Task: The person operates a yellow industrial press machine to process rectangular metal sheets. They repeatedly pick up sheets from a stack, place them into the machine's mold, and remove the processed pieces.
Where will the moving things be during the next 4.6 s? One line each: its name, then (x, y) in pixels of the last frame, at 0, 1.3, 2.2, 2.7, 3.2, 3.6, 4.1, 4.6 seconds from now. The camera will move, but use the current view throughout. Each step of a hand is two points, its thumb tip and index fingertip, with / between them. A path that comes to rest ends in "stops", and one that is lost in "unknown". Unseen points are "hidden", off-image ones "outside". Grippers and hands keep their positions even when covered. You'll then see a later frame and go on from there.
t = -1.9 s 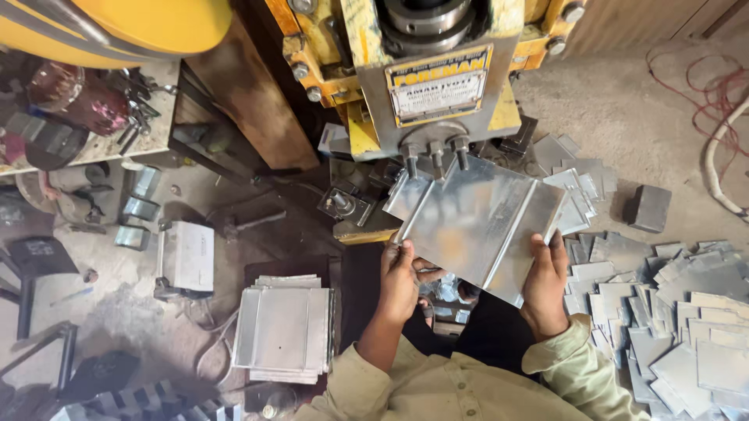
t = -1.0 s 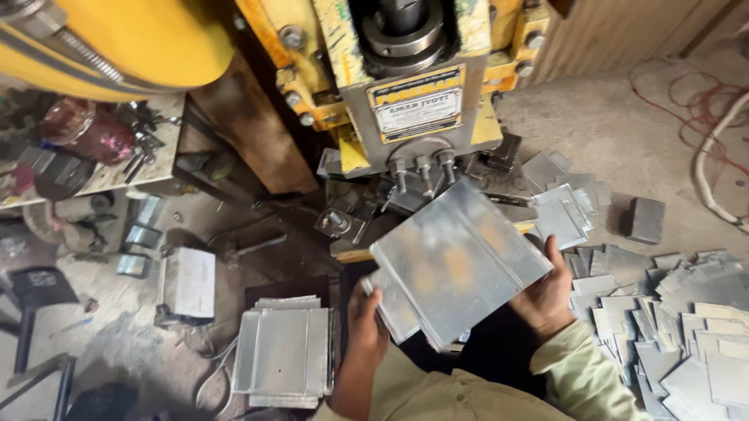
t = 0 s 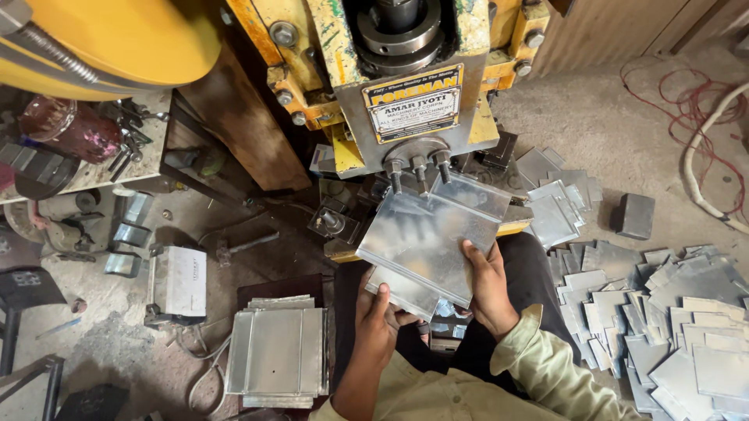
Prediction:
ribbed metal sheet: (433, 243) (441, 252) (455, 235) (449, 233) (449, 233) (450, 231) (549, 267) (558, 214)
left hand: (382, 284)/(381, 261) (393, 280)/(402, 272) (398, 259)/(406, 264) (399, 260)/(406, 266) (398, 260)/(406, 265) (397, 259)/(402, 267) (399, 319)/(410, 312) (327, 322)/(306, 300)
right hand: (467, 243)/(464, 230) (529, 267)/(504, 250) (513, 236)/(505, 226) (511, 233)/(503, 223) (511, 233)/(504, 220) (510, 232)/(501, 221) (623, 277)/(607, 263) (585, 282)/(587, 279)

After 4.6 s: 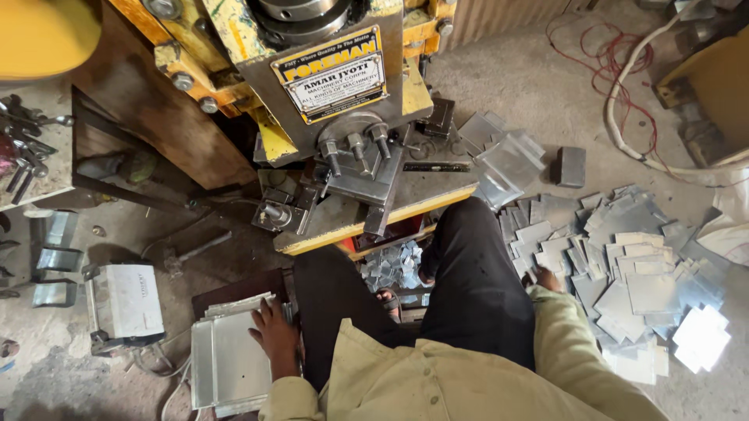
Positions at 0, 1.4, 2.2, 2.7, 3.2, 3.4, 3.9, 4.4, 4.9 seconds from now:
ribbed metal sheet with hole: (238, 357) (338, 290) (413, 262) (408, 246) (386, 228) (388, 231) (388, 226) (417, 274) (417, 221)
left hand: (297, 315)/(272, 296) (232, 324)/(238, 302) (412, 375)/(424, 359) (416, 337)/(418, 313) (383, 281)/(399, 257) (381, 280)/(395, 255) (378, 283)/(396, 255) (330, 272)/(349, 263) (362, 252)/(361, 236)
right hand: (539, 240)/(541, 237) (397, 337)/(382, 323) (452, 268)/(421, 271) (453, 268)/(443, 250) (425, 231)/(425, 214) (426, 233)/(425, 215) (426, 229)/(422, 214) (460, 223)/(437, 226) (468, 231)/(465, 210)

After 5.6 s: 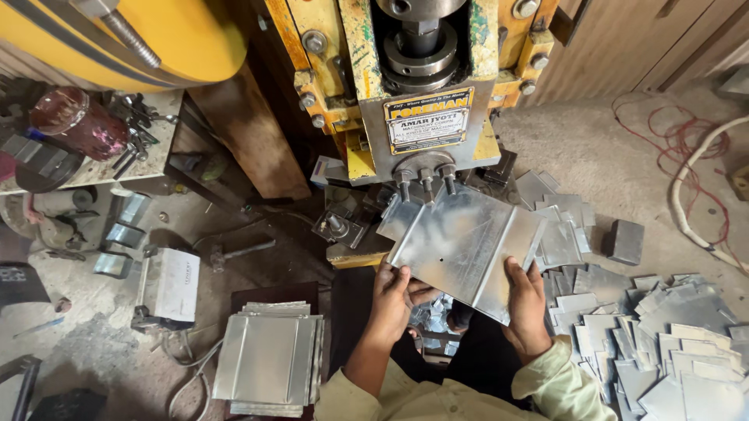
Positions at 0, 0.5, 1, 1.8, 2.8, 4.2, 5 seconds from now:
ribbed metal sheet with hole: (463, 249) (455, 305) (438, 286) (431, 251) (435, 252) (454, 279) (457, 246)
left hand: (405, 265)/(409, 257) (367, 287)/(387, 271) (379, 317)/(376, 293) (384, 300)/(371, 266) (389, 301)/(374, 265) (398, 287)/(400, 272) (412, 273)/(409, 256)
right hand: (512, 261)/(511, 245) (516, 269)/(495, 266) (473, 301)/(465, 285) (463, 254)/(454, 248) (467, 250)/(457, 247) (526, 243)/(489, 248) (520, 247)/(511, 236)

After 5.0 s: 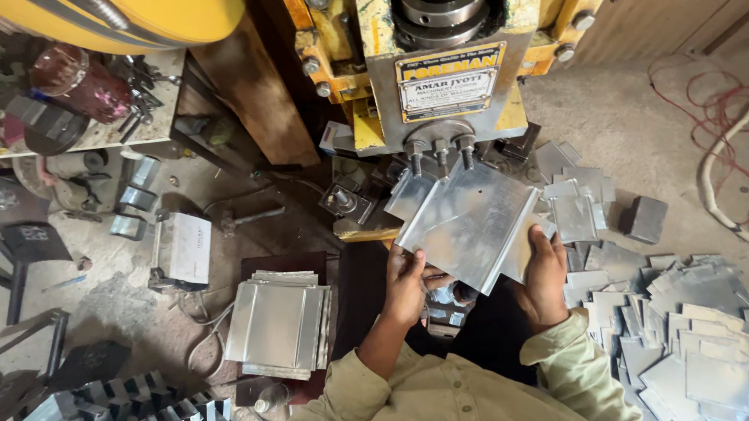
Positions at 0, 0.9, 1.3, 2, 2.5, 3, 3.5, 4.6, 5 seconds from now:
ribbed metal sheet with hole: (468, 225) (631, 205) (587, 208) stops
ribbed metal sheet: (275, 325) (275, 325) (275, 325) (275, 325) (267, 328) (281, 322) (293, 318) (277, 321) (278, 324)
left hand: (420, 252)/(416, 233) (339, 286)/(349, 279) (328, 270)/(322, 261) (330, 302)/(323, 289) (284, 318)/(280, 306) (286, 312)/(246, 303) (268, 319)/(242, 322) (338, 320)/(321, 290) (337, 317)/(331, 296)
right hand: (536, 229)/(528, 216) (698, 254)/(675, 228) (565, 271)/(596, 254) (570, 274)/(569, 271) (585, 254)/(582, 249) (467, 259)/(459, 253) (408, 306)/(400, 306) (425, 287)/(418, 289) (431, 291)/(423, 293)

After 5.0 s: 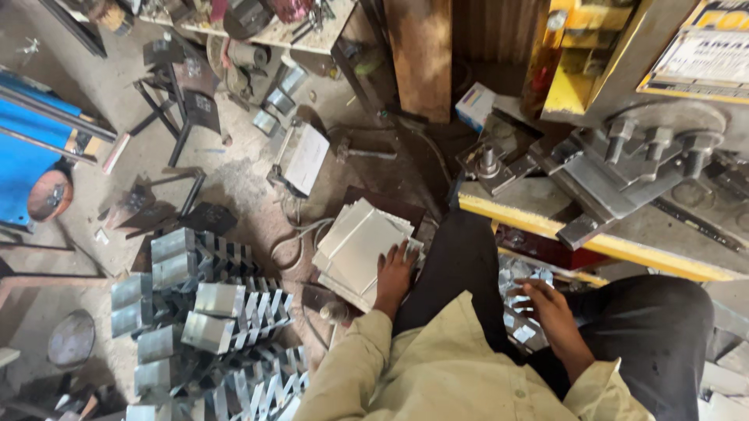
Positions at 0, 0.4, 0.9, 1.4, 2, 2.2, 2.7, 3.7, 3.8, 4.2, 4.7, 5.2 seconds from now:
ribbed metal sheet: (364, 250) (363, 251) (358, 252) (351, 248) (361, 249) (353, 236) (579, 286) (627, 245) (628, 242) (618, 240) (619, 304) (640, 254)
left hand: (414, 269)/(415, 247) (410, 273)/(411, 258) (393, 272)/(396, 263) (374, 250)/(371, 243) (339, 246)/(323, 248) (333, 235)/(324, 236) (512, 285)/(504, 304) (559, 309)/(596, 283) (566, 317)/(600, 286) (556, 267)/(564, 236) (534, 244)/(540, 235) (541, 231)/(547, 235)
right hand: (527, 287)/(516, 284) (525, 288)/(514, 285) (523, 283)/(511, 281) (445, 259)/(436, 256) (450, 264)/(443, 260) (453, 259)/(444, 256) (698, 338)/(637, 307) (636, 263)/(621, 253) (637, 262)/(622, 252) (637, 261)/(619, 252) outside/(677, 282) (692, 299)/(697, 279)

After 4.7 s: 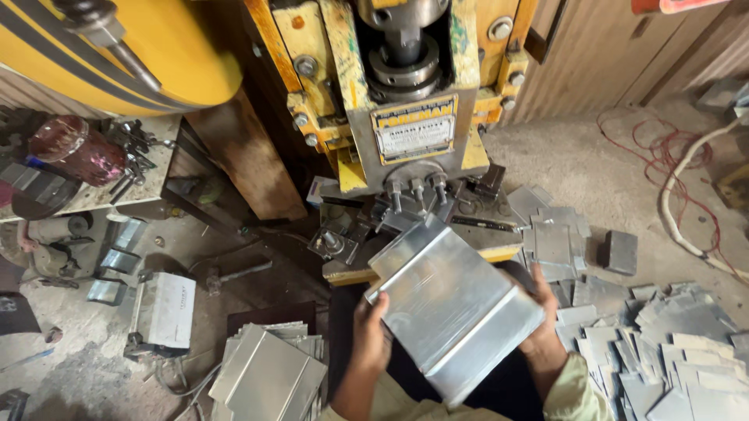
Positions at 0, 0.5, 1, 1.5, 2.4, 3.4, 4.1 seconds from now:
ribbed metal sheet: (453, 311) (448, 268) (454, 264) (453, 258) (426, 285) (427, 259) (445, 278)
left hand: (385, 294)/(391, 283) (386, 281)/(397, 280) (390, 273)/(400, 268) (390, 271)/(401, 273) (389, 336)/(390, 315) (391, 310)/(391, 290) (399, 300)/(402, 289)
right hand: (530, 270)/(486, 274) (497, 282)/(496, 266) (503, 273)/(502, 258) (502, 267)/(501, 251) (474, 311)/(462, 298) (463, 264)/(458, 251) (542, 280)/(499, 270)

